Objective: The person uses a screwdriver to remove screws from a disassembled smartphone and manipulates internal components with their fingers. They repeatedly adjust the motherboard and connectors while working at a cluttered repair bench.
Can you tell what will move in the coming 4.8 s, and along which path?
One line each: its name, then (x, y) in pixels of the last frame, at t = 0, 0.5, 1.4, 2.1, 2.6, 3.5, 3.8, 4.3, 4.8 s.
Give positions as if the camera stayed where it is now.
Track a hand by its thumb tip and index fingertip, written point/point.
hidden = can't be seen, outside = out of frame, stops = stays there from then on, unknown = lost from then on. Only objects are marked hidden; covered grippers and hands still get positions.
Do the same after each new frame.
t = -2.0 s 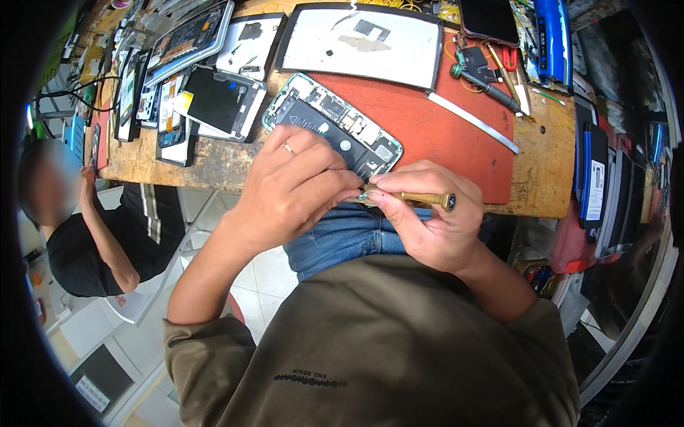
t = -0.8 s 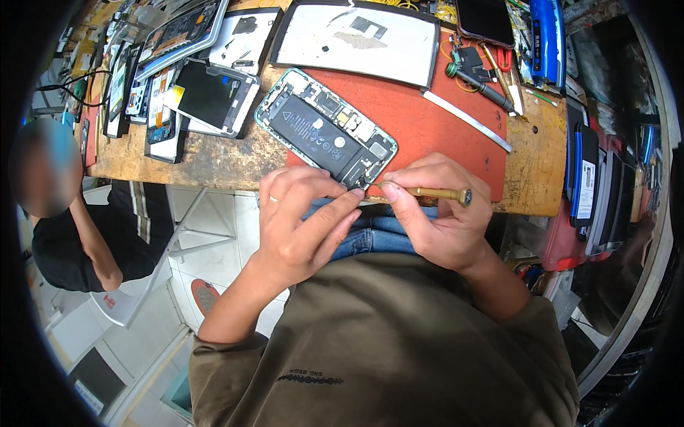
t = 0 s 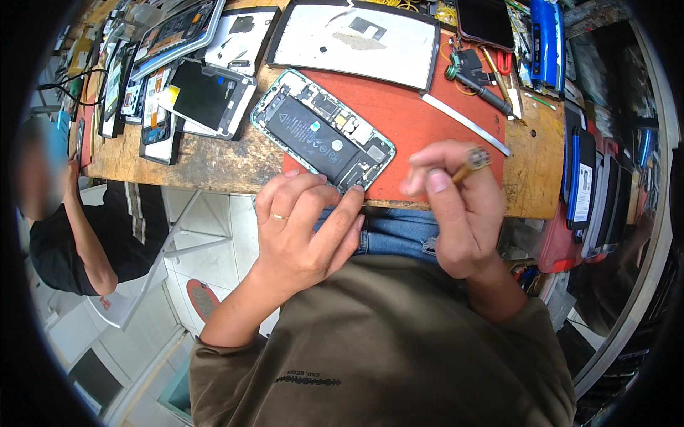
brass precision screwdriver: (460, 174) (378, 170) (373, 157) (373, 151) (372, 153) (382, 160) (385, 160) (372, 160) (372, 159)
left hand: (351, 219)/(355, 192) (345, 228)/(349, 201) (318, 193)/(327, 184) (321, 185)/(324, 175) (322, 209)/(340, 188) (340, 223)/(352, 194) (347, 221)/(357, 196) (348, 222)/(363, 197) (349, 214)/(367, 200)
right hand: (402, 177)/(404, 167) (376, 176)/(385, 165) (372, 176)/(384, 171) (372, 173)/(387, 170) (365, 178)/(384, 171) (376, 180)/(385, 162) (374, 180)/(384, 164) (376, 181)/(383, 158) (377, 178)/(387, 158)

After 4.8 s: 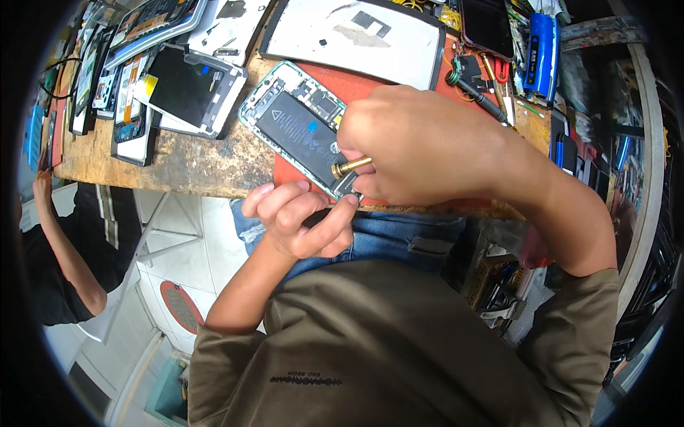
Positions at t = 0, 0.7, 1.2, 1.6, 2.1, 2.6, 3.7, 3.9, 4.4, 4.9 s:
brass precision screwdriver: (366, 161) (372, 154) (378, 147) (422, 151) (412, 135) (429, 28) (377, 157) (367, 168) (364, 163) (369, 160)
left hand: (337, 217)/(357, 202) (368, 216)/(358, 214) (381, 209)/(357, 204) (351, 206)/(357, 204) (335, 208)/(348, 210) (346, 204)/(354, 206) (343, 210)/(357, 200) (340, 211)/(356, 197) (345, 203)/(354, 197) (343, 202)/(355, 195)
right hand: (370, 181)/(381, 160) (373, 171)/(389, 150) (373, 173)/(395, 150) (406, 157)/(404, 145) (384, 153)/(398, 153) (397, 42)/(403, 40) (378, 177)/(365, 166) (377, 173)/(369, 168) (383, 167)/(377, 156) (381, 170)/(376, 156)

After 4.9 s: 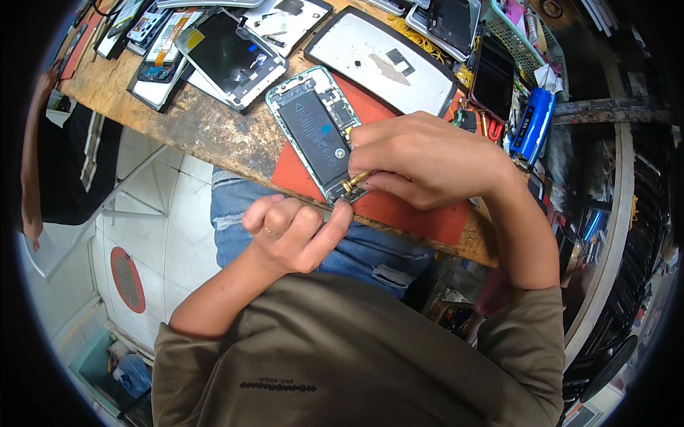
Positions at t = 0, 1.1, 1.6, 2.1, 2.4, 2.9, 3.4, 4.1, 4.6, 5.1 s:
brass precision screwdriver: (363, 177) (363, 166) (366, 165) (375, 156) (419, 159) (395, 154) (390, 158) (503, 143) (454, 173) (434, 182)
left hand: (329, 210)/(342, 206) (324, 223)/(338, 211) (330, 209)/(343, 196) (334, 207)/(345, 195) (338, 210)/(336, 205) (345, 208)/(341, 214) (352, 212)/(364, 186) stops
right hand: (372, 188)/(371, 175) (366, 181)/(372, 167) (364, 182)/(371, 168) (370, 167)/(372, 156) (390, 171)/(397, 167) (377, 175)/(392, 162) (379, 171)/(392, 157) (481, 130)/(472, 132) (436, 165)/(456, 155) (418, 178)/(436, 171)

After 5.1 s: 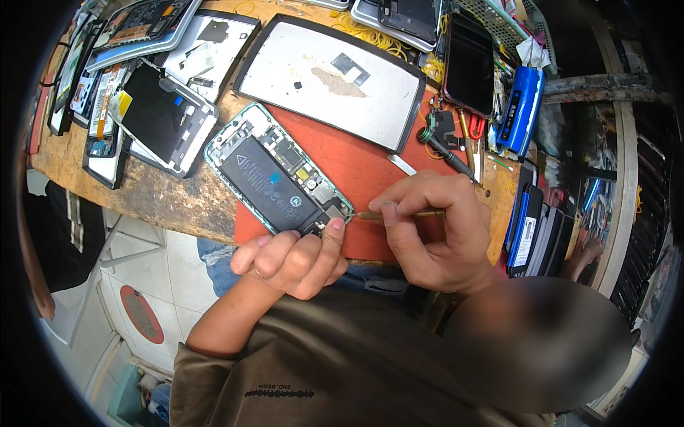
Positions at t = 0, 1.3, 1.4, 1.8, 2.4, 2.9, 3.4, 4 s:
brass precision screwdriver: (406, 213) (394, 208) (393, 208) (399, 216) (394, 208) (449, 199) (396, 206) (391, 186)
left hand: (327, 246)/(337, 219) (326, 244)/(340, 220) (326, 243)/(340, 220) (335, 247)/(342, 221) (337, 245)/(341, 219) (320, 236)/(335, 213) (313, 238)/(327, 208) (314, 235)/(327, 206)
right hand: (389, 207)/(406, 205) (372, 199)/(373, 192) (356, 205)/(362, 200) (358, 206)/(366, 202) (357, 205)/(368, 204) (438, 168)/(431, 149) (354, 203)/(362, 194) (347, 191)/(354, 179)

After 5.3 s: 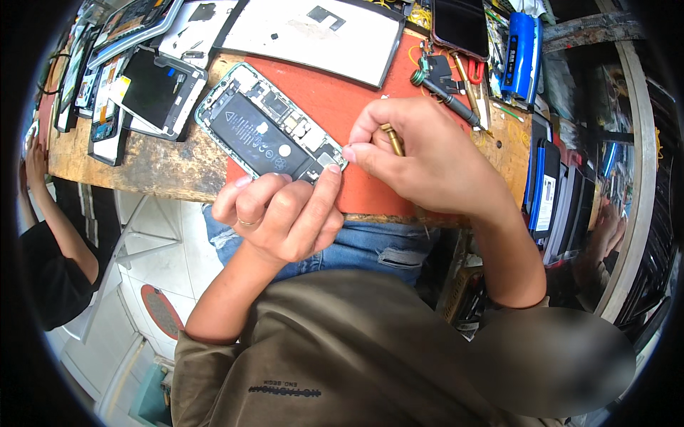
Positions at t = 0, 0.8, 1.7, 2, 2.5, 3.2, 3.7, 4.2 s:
brass precision screwdriver: (405, 165) hidden (423, 171) (381, 185) (395, 186) (379, 174) (396, 192) (395, 181)
small silver metal bracket: hidden hidden (319, 187) (319, 187) (319, 187) (318, 173) (322, 173) (327, 171)
left hand: (321, 197)/(333, 170) (326, 237)/(335, 189) (288, 198)/(283, 192) (286, 203)/(283, 196) (274, 210)/(276, 206) (305, 212)/(300, 198) (314, 206)/(304, 200) (317, 195)/(307, 174)
right hand: (352, 146)/(362, 145) (350, 158)/(356, 140) (405, 167)/(413, 139) (360, 180)/(361, 169) (383, 166)/(388, 143) (370, 161)/(374, 146) (394, 176)/(397, 159) (389, 164)/(390, 149)

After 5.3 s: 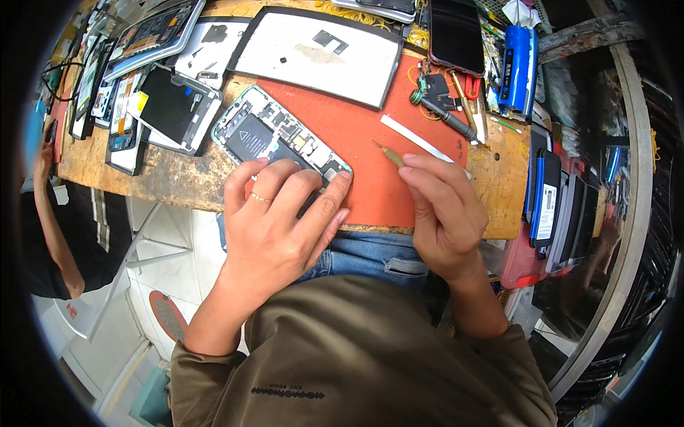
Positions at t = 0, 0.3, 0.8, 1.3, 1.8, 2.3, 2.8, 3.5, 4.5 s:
gray screwdriver with green cap: (447, 117) (447, 117) (447, 117) (447, 117) (448, 120) (519, 116) (416, 175) (356, 197) (345, 206)
left hand: (332, 209)/(339, 180) (331, 207)/(340, 179) (332, 208)/(343, 176) (333, 203)/(338, 173) (334, 200)/(337, 171) (334, 207)/(335, 182) (333, 206)/(327, 172) (335, 200)/(324, 169) (316, 222)/(301, 177)
right hand: (413, 185)/(410, 167) (415, 194)/(404, 174) (464, 103)/(466, 95) (481, 127)/(483, 120) (475, 113)/(485, 108) (499, 126)/(527, 76) (431, 149)/(439, 133) (381, 169)/(366, 156) (376, 174)/(366, 166)

